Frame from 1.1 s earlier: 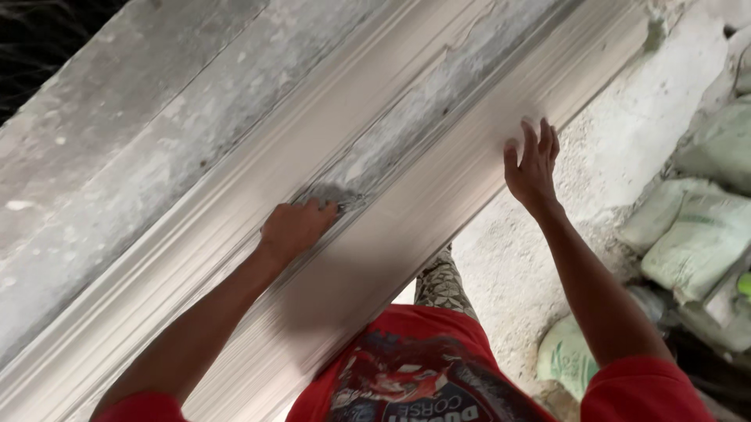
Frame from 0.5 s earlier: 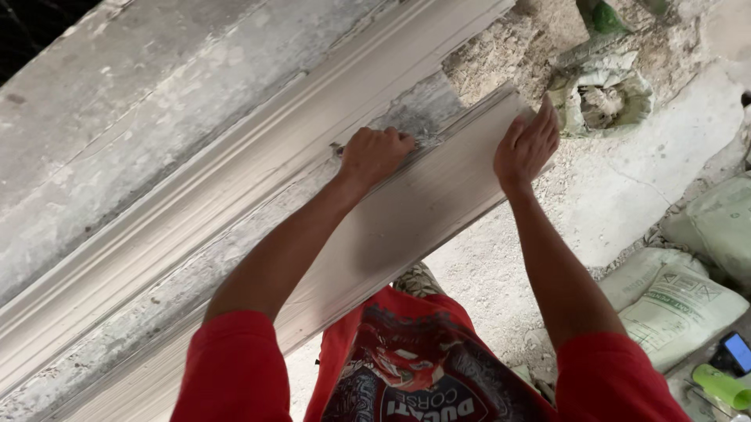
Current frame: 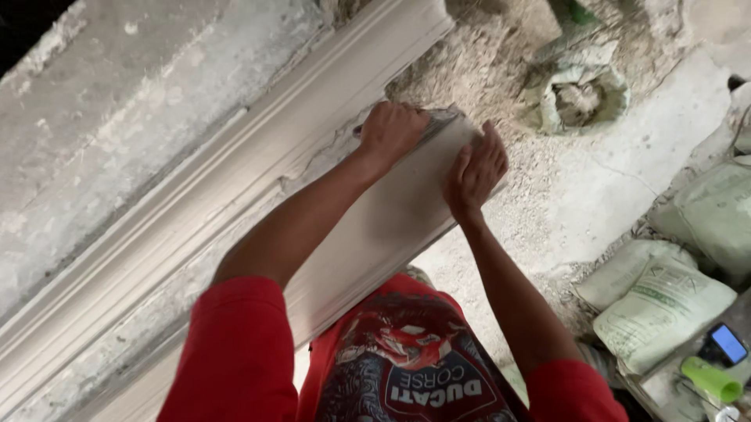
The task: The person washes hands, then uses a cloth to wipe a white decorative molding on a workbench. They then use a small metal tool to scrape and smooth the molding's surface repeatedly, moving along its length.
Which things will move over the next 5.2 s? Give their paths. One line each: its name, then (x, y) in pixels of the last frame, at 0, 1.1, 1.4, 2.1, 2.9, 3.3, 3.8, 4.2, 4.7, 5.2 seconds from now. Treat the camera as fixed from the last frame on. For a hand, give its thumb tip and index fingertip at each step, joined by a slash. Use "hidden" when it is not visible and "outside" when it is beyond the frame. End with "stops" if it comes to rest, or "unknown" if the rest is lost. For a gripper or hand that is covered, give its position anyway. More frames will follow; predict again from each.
small metal scraper with purple handle: (427, 120) (335, 156) (256, 296) outside outside outside outside outside outside outside
left hand: (411, 123)/(409, 126) (333, 159)/(318, 172) (263, 306)/(263, 306) outside outside outside outside outside outside outside
right hand: (466, 144)/(487, 121) (469, 129)/(479, 107) (449, 117)/(459, 94) outside/(141, 413) outside outside outside outside outside outside

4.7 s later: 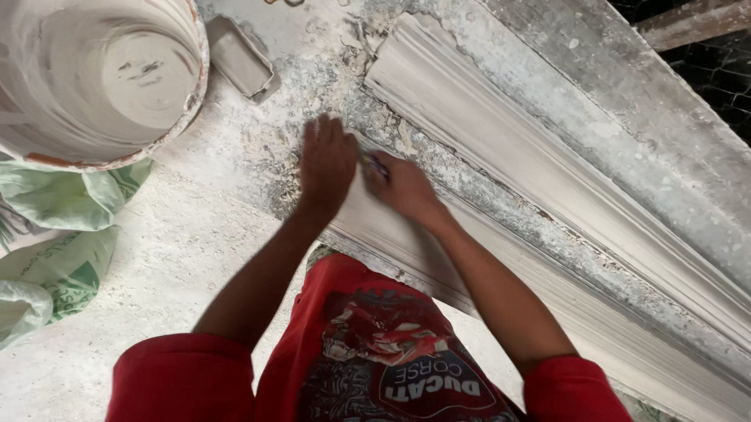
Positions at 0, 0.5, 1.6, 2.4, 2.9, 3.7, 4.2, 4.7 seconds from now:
small metal scraper with purple handle: (373, 163) (381, 155) (439, 185) (354, 143) (426, 192) (385, 150) (444, 192) (500, 229)
left hand: (337, 153)/(339, 142) (365, 180)/(365, 162) (362, 177)/(364, 162) (355, 181)/(352, 160) (424, 213)/(425, 208) (378, 150)/(386, 144) (431, 193)/(437, 191) (487, 226)/(499, 226)
right hand: (376, 178)/(373, 165) (396, 173)/(392, 178) (444, 188)/(440, 199) (349, 141)/(347, 151) (435, 219)/(428, 198) (526, 285)/(548, 298) (530, 293)/(545, 301) (533, 296)/(547, 304)

